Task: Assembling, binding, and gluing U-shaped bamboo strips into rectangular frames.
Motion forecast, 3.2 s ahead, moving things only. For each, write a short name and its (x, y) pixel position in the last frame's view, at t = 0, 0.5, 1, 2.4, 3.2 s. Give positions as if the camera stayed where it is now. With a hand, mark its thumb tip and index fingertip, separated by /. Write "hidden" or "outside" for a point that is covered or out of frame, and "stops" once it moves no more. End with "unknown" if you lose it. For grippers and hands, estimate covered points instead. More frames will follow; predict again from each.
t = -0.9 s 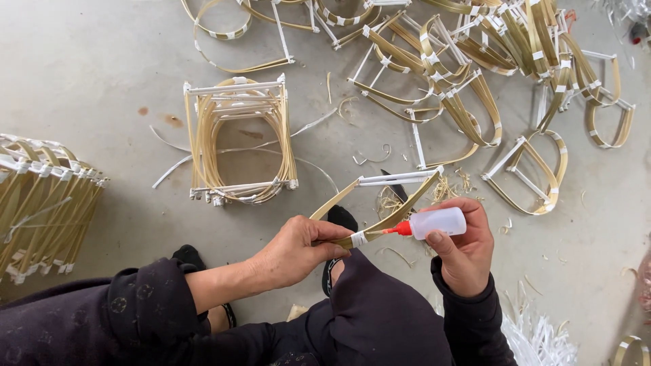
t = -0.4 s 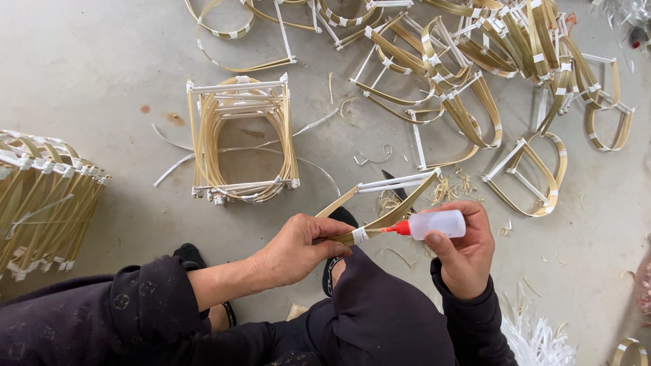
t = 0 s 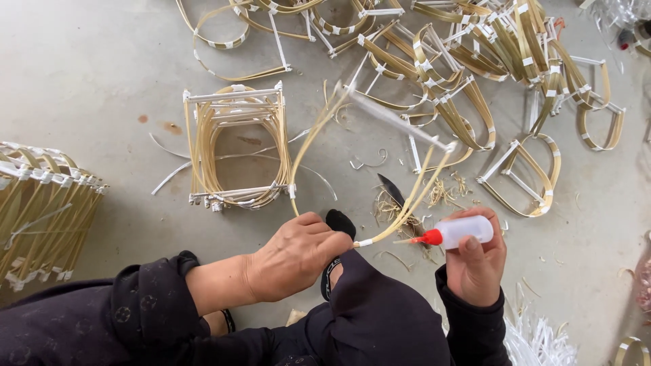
U-shaped bamboo frame with white crossbars: (368, 168) (409, 143) (415, 137) (393, 137) (405, 130)
glue bottle with red nozzle: (459, 233) (445, 245) (439, 245) (437, 250) (451, 244)
left hand: (340, 258)/(341, 246) (335, 253)/(336, 246) (336, 252)/(331, 244) (336, 248)/(334, 243) (333, 246)/(330, 238)
right hand: (470, 238)/(465, 215) (444, 251)/(457, 226) (439, 252)/(453, 229) (429, 256)/(459, 232) (445, 250)/(468, 228)

